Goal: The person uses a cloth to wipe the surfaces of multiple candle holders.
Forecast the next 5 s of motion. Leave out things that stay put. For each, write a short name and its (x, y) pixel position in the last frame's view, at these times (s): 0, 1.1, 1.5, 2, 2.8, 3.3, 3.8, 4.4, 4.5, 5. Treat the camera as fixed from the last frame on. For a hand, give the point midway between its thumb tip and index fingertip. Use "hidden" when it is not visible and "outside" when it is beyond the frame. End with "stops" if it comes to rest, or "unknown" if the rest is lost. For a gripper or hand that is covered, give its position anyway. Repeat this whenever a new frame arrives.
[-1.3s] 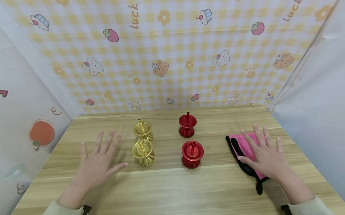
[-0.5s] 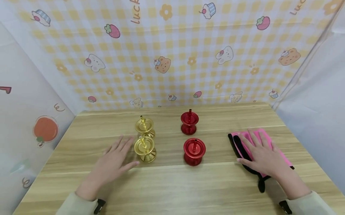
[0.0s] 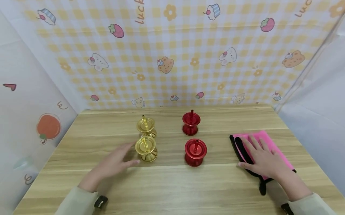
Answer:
gold candle holder: (147, 149) (147, 149) (147, 149) (147, 150) (151, 153) (152, 154) (156, 158) (167, 158) (169, 157) (177, 154)
pink cloth with black trim: (260, 155) (260, 155) (262, 155) (262, 153) (258, 152) (255, 151) (248, 149) (243, 144) (242, 144) (230, 146)
left hand: (136, 152) (144, 156) (145, 154) (146, 154) (150, 158) (151, 160) (155, 163) (166, 164) (168, 163) (175, 161)
right hand: (238, 150) (241, 152) (246, 152) (248, 148) (247, 146) (245, 141) (242, 136) (237, 130) (236, 130) (224, 134)

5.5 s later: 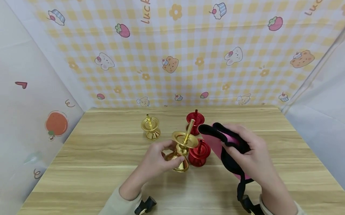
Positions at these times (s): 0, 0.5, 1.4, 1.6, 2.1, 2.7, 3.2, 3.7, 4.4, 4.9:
gold candle holder: (182, 150) (182, 152) (184, 157) (185, 158) (186, 157) (186, 157) (188, 161) (190, 168) (188, 166) (188, 166)
pink cloth with black trim: (228, 149) (215, 150) (210, 151) (211, 150) (214, 147) (209, 151) (217, 146) (227, 139) (220, 149) (222, 150)
left hand: (181, 156) (181, 158) (183, 164) (185, 165) (186, 162) (185, 164) (187, 171) (189, 177) (186, 173) (185, 171)
right hand: (221, 138) (209, 145) (203, 146) (206, 144) (209, 140) (202, 146) (214, 138) (219, 125) (205, 145) (208, 148)

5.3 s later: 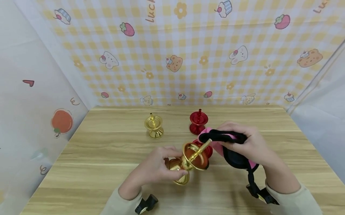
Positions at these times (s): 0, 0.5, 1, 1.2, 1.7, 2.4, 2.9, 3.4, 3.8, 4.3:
gold candle holder: (188, 162) (187, 156) (189, 156) (190, 157) (190, 157) (191, 155) (192, 160) (192, 161) (190, 156) (188, 152)
pink cloth with black trim: (230, 147) (227, 147) (220, 151) (220, 148) (219, 146) (224, 151) (230, 137) (228, 150) (222, 151) (223, 151)
left hand: (185, 169) (185, 165) (187, 165) (189, 167) (188, 166) (190, 160) (190, 167) (191, 166) (187, 160) (187, 157)
right hand: (216, 140) (217, 143) (211, 150) (213, 143) (211, 144) (213, 148) (222, 119) (211, 135) (209, 136) (215, 133)

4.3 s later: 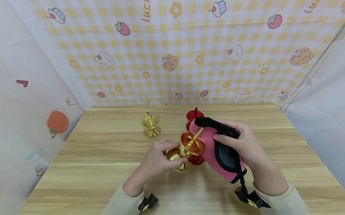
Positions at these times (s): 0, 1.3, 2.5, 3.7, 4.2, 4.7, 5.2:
gold candle holder: (185, 150) (183, 145) (180, 142) (179, 143) (179, 142) (181, 138) (176, 133)
pink cloth with black trim: (219, 148) (208, 150) (200, 150) (206, 150) (201, 156) (202, 155) (199, 157)
left hand: (183, 154) (184, 152) (181, 147) (180, 149) (181, 148) (181, 149) (173, 145)
right hand: (211, 130) (197, 141) (191, 146) (194, 144) (188, 149) (190, 143) (188, 143)

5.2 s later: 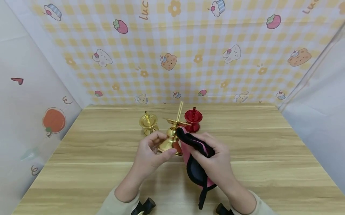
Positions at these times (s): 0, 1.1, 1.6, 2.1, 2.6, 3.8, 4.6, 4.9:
gold candle holder: (174, 133) (176, 130) (173, 129) (172, 128) (175, 129) (177, 136) (180, 143) (186, 147)
pink cloth with black trim: (197, 157) (194, 155) (192, 152) (194, 152) (192, 152) (206, 133) (202, 134) (210, 131)
left hand: (171, 145) (173, 141) (166, 138) (166, 137) (169, 138) (172, 142) (178, 148) (181, 152)
right hand: (186, 143) (185, 142) (183, 139) (185, 137) (182, 143) (181, 138) (185, 136) (191, 135)

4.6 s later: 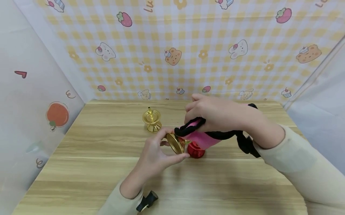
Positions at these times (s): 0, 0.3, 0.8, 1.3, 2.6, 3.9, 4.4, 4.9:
gold candle holder: (184, 140) (190, 144) (192, 146) (194, 147) (193, 147) (196, 159) (193, 157) (191, 151)
pink cloth with black trim: (208, 132) (216, 129) (215, 127) (216, 126) (211, 126) (217, 136) (217, 132) (214, 122)
left hand: (182, 146) (185, 149) (184, 149) (184, 152) (182, 153) (183, 167) (180, 166) (180, 160)
right hand: (190, 134) (196, 133) (190, 134) (193, 129) (187, 134) (197, 147) (195, 139) (200, 111)

